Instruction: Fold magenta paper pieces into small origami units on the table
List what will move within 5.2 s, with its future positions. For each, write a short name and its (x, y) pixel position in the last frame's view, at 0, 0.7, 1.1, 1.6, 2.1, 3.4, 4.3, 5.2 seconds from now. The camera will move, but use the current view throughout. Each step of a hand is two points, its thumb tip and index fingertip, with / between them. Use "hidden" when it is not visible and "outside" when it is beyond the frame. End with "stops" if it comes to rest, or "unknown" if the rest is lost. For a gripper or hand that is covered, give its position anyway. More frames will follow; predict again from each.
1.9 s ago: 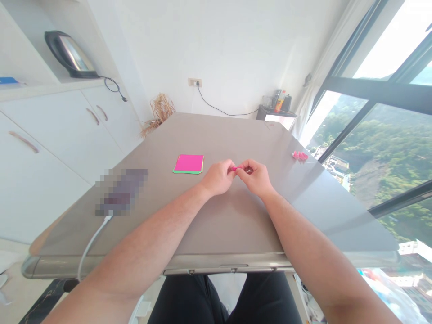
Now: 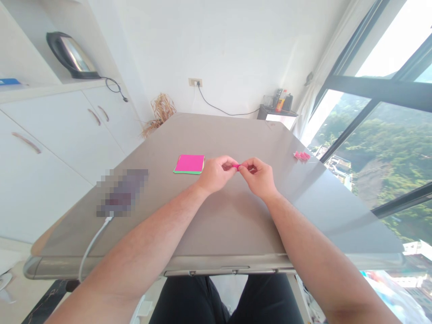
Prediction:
left hand: (237, 168)/(238, 167) (236, 170)/(237, 174) (236, 172)/(237, 178) (234, 173)/(235, 182) (233, 175)/(234, 182) (235, 173)/(236, 180) (235, 167)/(234, 175) (238, 164)/(237, 173)
right hand: (240, 167)/(243, 171) (240, 172)/(242, 175) (242, 171)/(242, 175) (243, 173)/(243, 178) (242, 174)/(242, 178) (241, 171)/(241, 174) (240, 169)/(234, 167) (241, 168)/(233, 171)

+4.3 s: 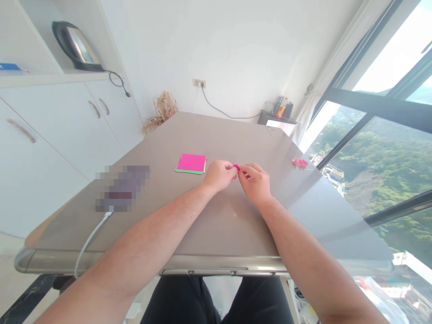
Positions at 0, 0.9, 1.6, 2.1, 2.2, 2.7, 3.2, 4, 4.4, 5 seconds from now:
left hand: (237, 169)/(235, 177) (240, 166)/(239, 175) (240, 164)/(238, 168) (238, 166)/(237, 173) (239, 166)/(237, 171) (240, 168)/(237, 170) (238, 168)/(236, 170) (241, 169)/(239, 168) (238, 169)/(240, 167) (238, 172)/(237, 172)
right hand: (242, 171)/(236, 169) (242, 170)/(235, 173) (240, 169)/(241, 172) (240, 171)/(241, 174) (239, 171)/(241, 174) (239, 170)/(241, 175) (239, 171)/(241, 176) (240, 168)/(241, 171) (241, 168)/(241, 169) (241, 172)/(240, 175)

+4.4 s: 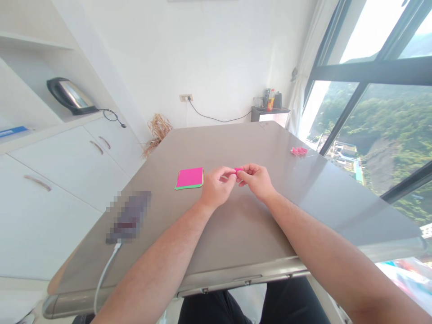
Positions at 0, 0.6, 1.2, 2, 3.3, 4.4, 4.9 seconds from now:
right hand: (236, 173)/(238, 174) (238, 177)/(238, 180) (238, 175)/(236, 183) (237, 176)/(237, 179) (239, 175)/(236, 175) stops

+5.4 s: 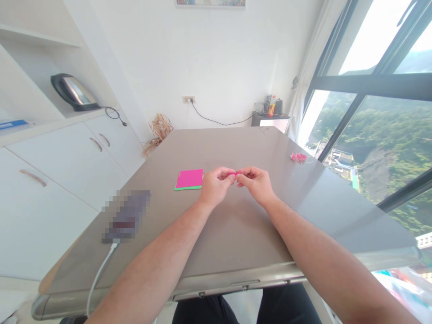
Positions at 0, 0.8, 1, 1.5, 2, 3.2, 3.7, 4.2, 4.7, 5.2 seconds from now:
left hand: (236, 175)/(234, 173) (235, 178)/(234, 178) (235, 179)/(234, 179) (235, 177)/(236, 177) (232, 171)/(232, 175) (230, 176)/(231, 179) stops

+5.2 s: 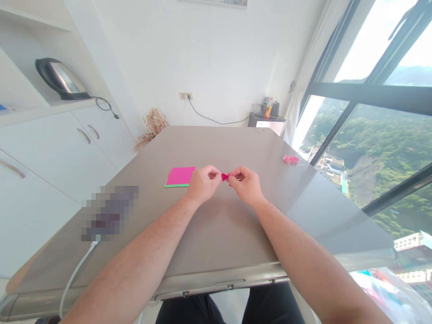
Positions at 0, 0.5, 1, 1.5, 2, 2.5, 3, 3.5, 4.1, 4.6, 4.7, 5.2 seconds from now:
left hand: (221, 176)/(221, 179) (224, 176)/(222, 174) (221, 177)/(221, 175) (224, 178)/(223, 175) (225, 178)/(223, 174) (220, 172)/(221, 172) (219, 168)/(218, 169) (228, 175)/(224, 165) (226, 174)/(225, 174) stops

